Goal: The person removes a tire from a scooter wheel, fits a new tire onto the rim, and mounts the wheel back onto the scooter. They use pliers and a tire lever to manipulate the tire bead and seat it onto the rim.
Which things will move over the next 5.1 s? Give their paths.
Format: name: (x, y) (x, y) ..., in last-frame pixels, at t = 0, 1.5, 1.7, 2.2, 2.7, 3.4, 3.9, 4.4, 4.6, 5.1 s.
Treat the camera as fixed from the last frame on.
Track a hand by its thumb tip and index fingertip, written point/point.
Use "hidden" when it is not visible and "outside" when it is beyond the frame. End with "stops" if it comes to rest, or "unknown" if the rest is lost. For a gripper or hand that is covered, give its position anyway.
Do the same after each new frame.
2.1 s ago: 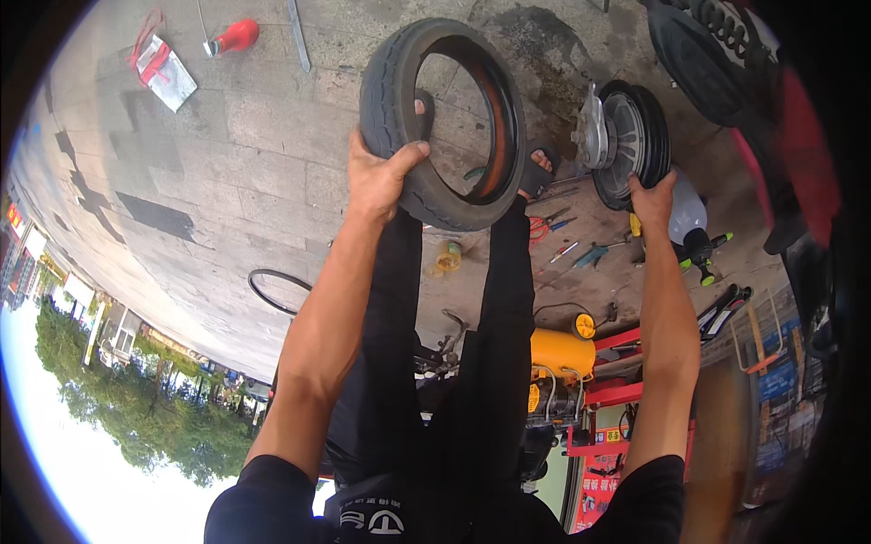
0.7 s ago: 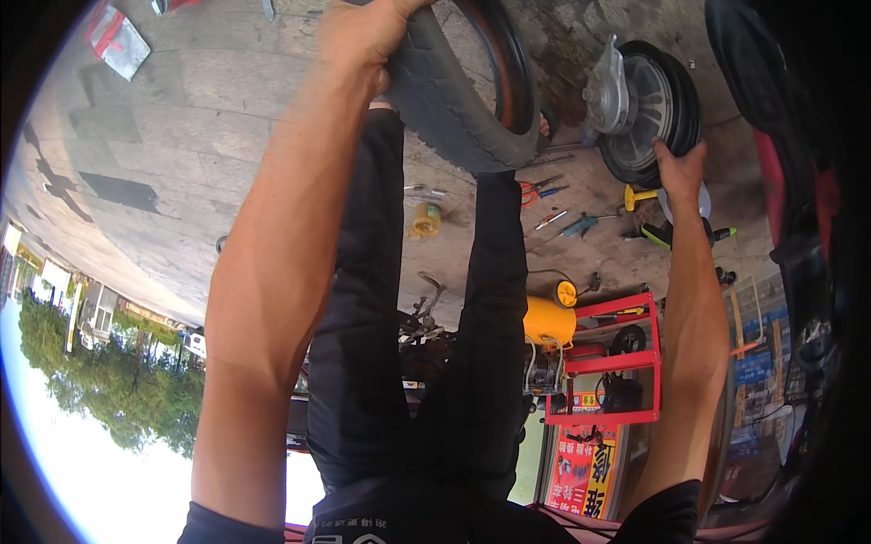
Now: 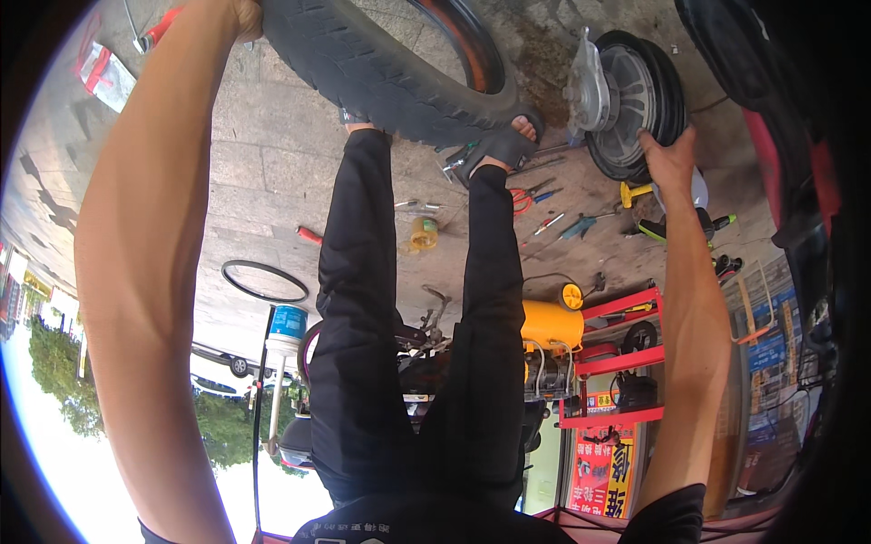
black rubber scooter tire: (395, 65) (574, 87) (565, 81) (553, 81) (558, 88) (549, 83) (567, 94) (564, 93) stops
black wheel rim with silver hub motor: (629, 105) (648, 121) (629, 97) (610, 90) (598, 93) (601, 102) (632, 107) (623, 100) (607, 95) (611, 95)
left hand: outside (589, 149)/(518, 87) (580, 138)/(512, 88) (557, 132)/(513, 99) (556, 138)/(517, 111) (543, 133)/(507, 100) (586, 155)/(527, 115) (576, 149)/(530, 117) (557, 139)/(522, 113) (563, 143)/(526, 112)
right hand: (642, 128)/(680, 120) (646, 175)/(684, 151) (620, 161)/(660, 133) (599, 141)/(651, 103) (585, 150)/(633, 114) (598, 161)/(643, 123) (627, 172)/(670, 137) (613, 142)/(661, 120) (605, 117)/(641, 96) (599, 123)/(640, 101)

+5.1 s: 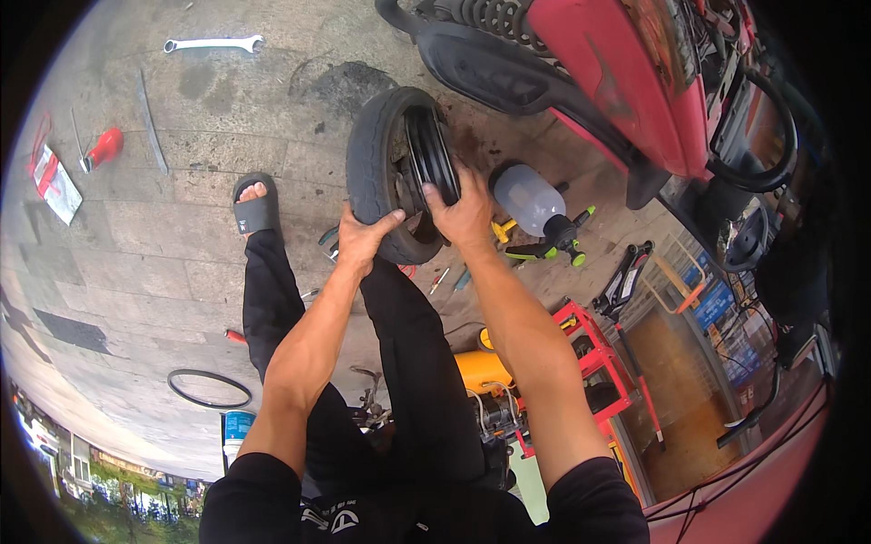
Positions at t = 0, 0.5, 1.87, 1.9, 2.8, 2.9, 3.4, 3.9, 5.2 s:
black wheel rim with silver hub motor: (426, 160) (419, 155) (445, 175) (445, 174) (443, 169) (443, 168) (444, 159) (447, 163) (434, 173)
left hand: (397, 213)/(371, 196) (370, 176)/(363, 182) (362, 164)/(386, 167) (357, 162)/(385, 166) (400, 189)/(393, 172) (406, 189)/(397, 170) (422, 175)/(403, 151) (420, 168)/(404, 147) (365, 176)/(374, 174)
right hand: (421, 186)/(453, 155) (405, 185)/(448, 145) (446, 221)/(480, 177) (447, 221)/(481, 177) (450, 218)/(483, 171) (451, 216)/(484, 168) (451, 202)/(484, 156) (456, 201)/(487, 155) (400, 170)/(425, 148)

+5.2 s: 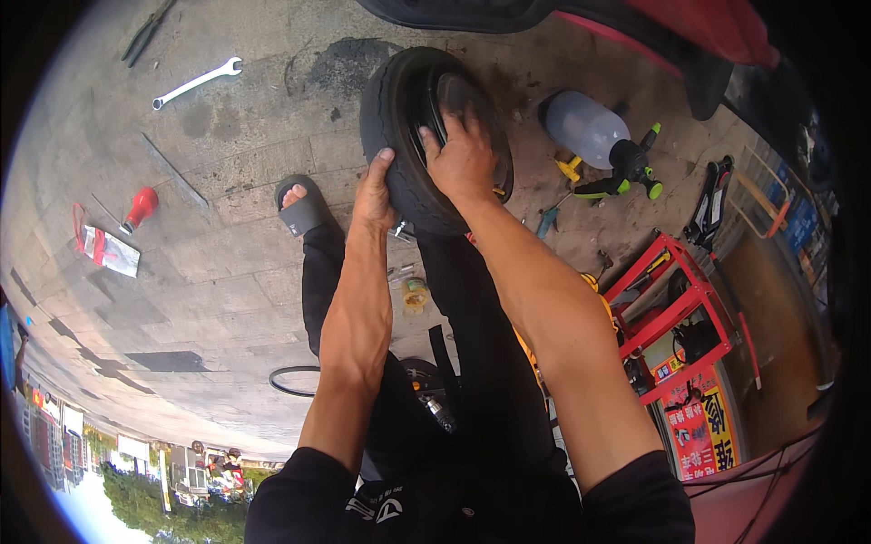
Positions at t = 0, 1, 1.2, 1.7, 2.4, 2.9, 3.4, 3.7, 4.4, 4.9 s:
black rubber scooter tire: (415, 141) (434, 143) (430, 137) (444, 130) (430, 151) (430, 153) (443, 150) (450, 151) (427, 157) (430, 151)
black wheel rim with silver hub motor: (463, 125) (461, 120) (458, 111) (473, 98) (466, 126) (468, 127) (469, 124) (474, 125) (460, 132) (462, 117)
left hand: (388, 151)/(402, 144) (435, 146)/(434, 147) (435, 137)/(428, 137) (456, 118)/(440, 122) (436, 157)/(408, 158) (442, 162)/(411, 158) (463, 151)/(420, 154) (464, 145)/(429, 158) (437, 168)/(420, 171) (425, 158)/(427, 160)
right hand: (423, 133)/(444, 102) (466, 137)/(470, 104) (464, 128)/(464, 96) (476, 108)/(481, 83) (456, 158)/(465, 120) (450, 160)/(460, 123) (478, 138)/(484, 112) (480, 131)/(495, 111) (434, 158)/(450, 125) (459, 140)/(457, 111)

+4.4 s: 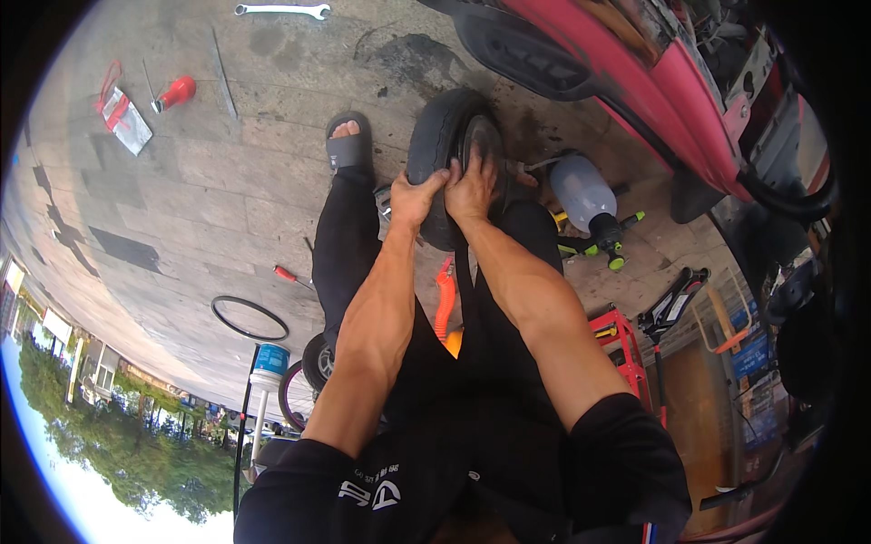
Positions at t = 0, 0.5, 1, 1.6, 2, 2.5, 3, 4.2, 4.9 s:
black rubber scooter tire: (442, 160) (448, 157) (443, 153) (447, 154) (435, 149) (449, 139) (456, 149) (485, 133) (498, 101)
black wheel rim with silver hub motor: (478, 152) (485, 141) (481, 139) (486, 140) (473, 136) (484, 135) (485, 137) (487, 110) (481, 114)
left hand: (447, 172)/(432, 169) (443, 161)/(442, 163) (434, 154)/(429, 158) (444, 169)/(444, 166) (428, 163)/(424, 160) (449, 147)/(435, 152) (444, 160)/(432, 158) (519, 138)/(487, 141) (527, 95)/(514, 111)
right hand: (447, 164)/(472, 143) (475, 158)/(484, 135) (454, 148)/(463, 125) (466, 158)/(474, 128) (441, 141)/(448, 118) (457, 192)/(475, 166) (469, 175)/(479, 180) (519, 139)/(525, 135) (550, 124)/(574, 103)

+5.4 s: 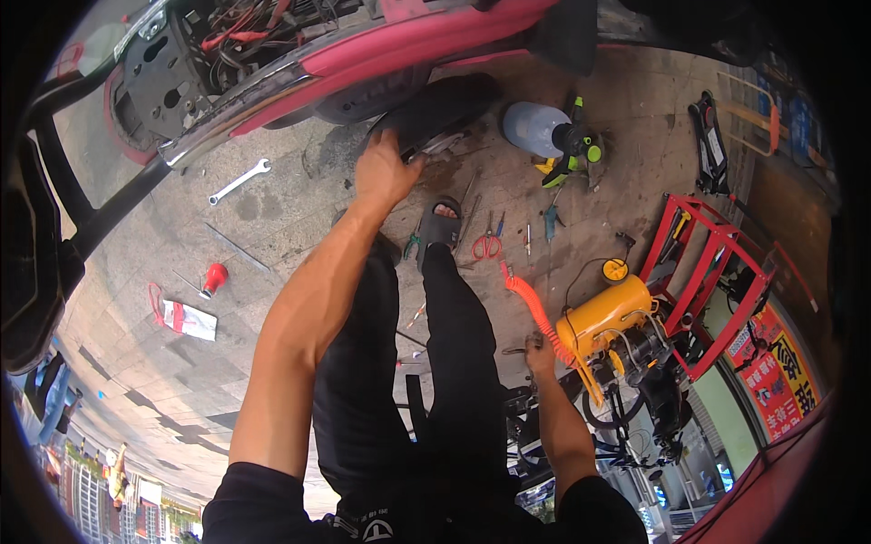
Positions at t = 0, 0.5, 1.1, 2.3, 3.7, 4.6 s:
black rubber scooter tire: (433, 112) (438, 120) (428, 118) (429, 118) (414, 103) (418, 120)
black wheel rim with silver hub motor: (438, 139) (436, 142) (432, 133) (433, 131) (412, 120) (425, 135)
left hand: (421, 161)/(391, 128) (413, 129)/(410, 83) (396, 116)/(415, 67) (410, 109)/(420, 58) (383, 99)/(385, 46) (393, 118)/(398, 61)
right hand: (526, 336)/(532, 332) (430, 367)/(431, 363) (383, 391)/(382, 387) (349, 196)/(351, 188) (459, 273)/(459, 271) (443, 232)/(454, 232)

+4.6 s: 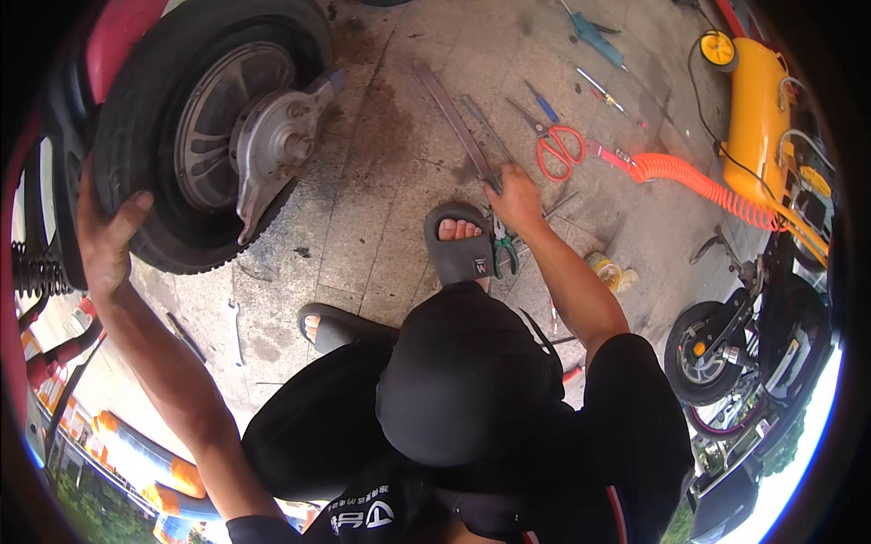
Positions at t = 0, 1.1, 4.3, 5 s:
black rubber scooter tire: (211, 133) hidden (213, 238) hidden
black wheel rim with silver hub motor: (249, 129) hidden (236, 197) hidden
long flat steel tire lever: (457, 125) (405, 66) (371, 156) (367, 152)
right hand: (488, 185)/(503, 172) (428, 71)/(411, 52) (431, 186)/(432, 165) (420, 184)/(438, 166)

